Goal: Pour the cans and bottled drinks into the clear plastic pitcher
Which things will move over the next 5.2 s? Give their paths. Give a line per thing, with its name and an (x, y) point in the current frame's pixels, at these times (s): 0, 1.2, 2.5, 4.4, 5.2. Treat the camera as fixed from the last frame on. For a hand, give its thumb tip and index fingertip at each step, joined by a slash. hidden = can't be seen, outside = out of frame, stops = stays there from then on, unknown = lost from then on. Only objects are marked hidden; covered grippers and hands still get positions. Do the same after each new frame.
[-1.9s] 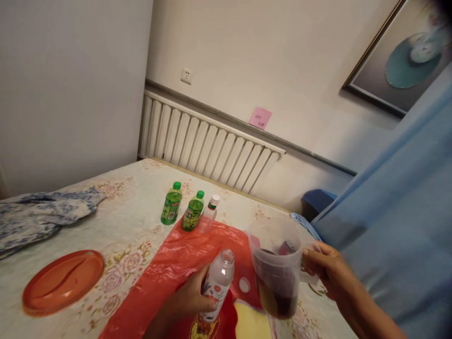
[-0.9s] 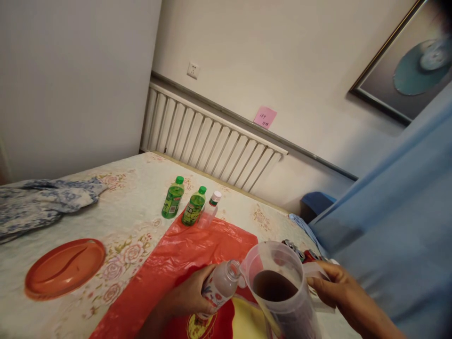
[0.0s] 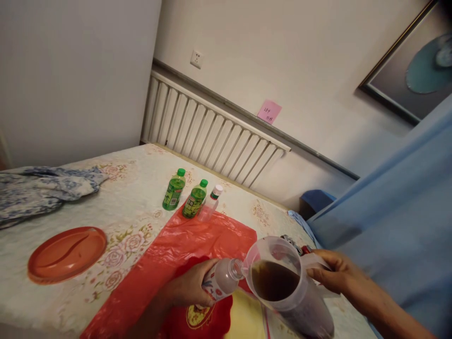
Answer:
clear plastic pitcher: (288, 287) (288, 288) (289, 287) (246, 217) (244, 216)
right hand: (304, 268)/(306, 277) (302, 264)/(304, 275) (300, 267)/(304, 275) (265, 215)/(271, 225) (259, 221)/(261, 231)

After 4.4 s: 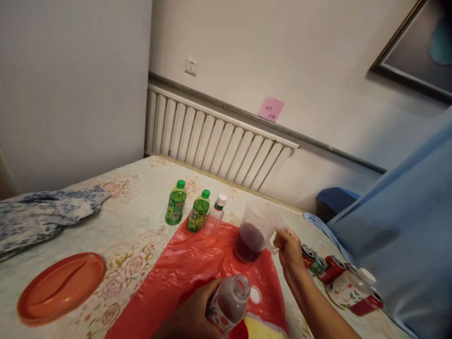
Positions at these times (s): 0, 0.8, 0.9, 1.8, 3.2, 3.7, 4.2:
white bottle cap: (255, 295) (255, 295) (255, 295) (256, 293) (244, 298) (245, 290) (243, 292)
right hand: (277, 227)/(285, 239) (271, 232)/(275, 243) (272, 233)/(273, 243) (256, 297)/(253, 286) (250, 301)/(234, 288) (243, 296)/(247, 296) (244, 300)/(239, 288)

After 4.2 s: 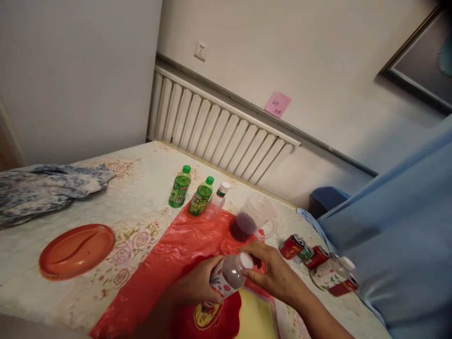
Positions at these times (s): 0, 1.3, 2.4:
bottle with white fruit-print label: (226, 278) (229, 274) (281, 319)
white bottle cap: (245, 261) (246, 256) (305, 292)
left hand: (220, 303)/(234, 267) (222, 295)/(237, 258) outside/(272, 301)
right hand: (244, 269)/(240, 260) (229, 287)/(235, 259) outside/(291, 298)

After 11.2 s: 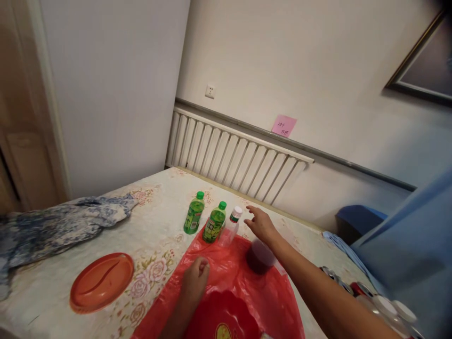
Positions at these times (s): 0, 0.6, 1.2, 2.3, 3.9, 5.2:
clear bottle with green neck band: (230, 227) (231, 233) (227, 265) (229, 295) (226, 282) (225, 286)
white bottle cap: (237, 211) (242, 218) (244, 239) (251, 248) (260, 295) (262, 300)
left hand: (207, 265)/(209, 266) (212, 268)/(212, 259) (225, 281)/(219, 252) (230, 305)/(237, 281) (230, 291)/(232, 269) (231, 289)/(232, 262)
right hand: (247, 220)/(245, 208) (240, 222)/(238, 214) (238, 242)/(235, 238) (251, 254)/(240, 249) (260, 293)/(265, 298) (300, 252)/(303, 258)

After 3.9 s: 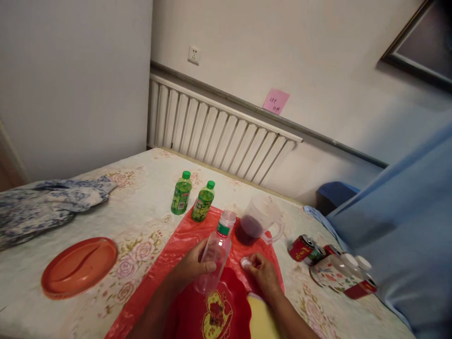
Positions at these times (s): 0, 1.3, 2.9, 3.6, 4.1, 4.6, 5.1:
clear plastic pitcher: (256, 221) (256, 221) (296, 263) (311, 293) (313, 294) (313, 290) (314, 289)
clear bottle with green neck band: (214, 256) (215, 259) (224, 278) (226, 283) stops
left hand: (216, 265)/(219, 244) (218, 263)/(219, 238) (219, 299)/(232, 262) (217, 305)/(234, 272) (216, 306)/(234, 274) (216, 306)/(233, 276) (215, 310)/(235, 276)
right hand: (246, 263)/(251, 266) (283, 225)/(286, 229) (336, 240)/(342, 264) (356, 264)/(358, 288) (346, 263)/(359, 285) (341, 256)/(350, 273) (337, 254)/(352, 271)

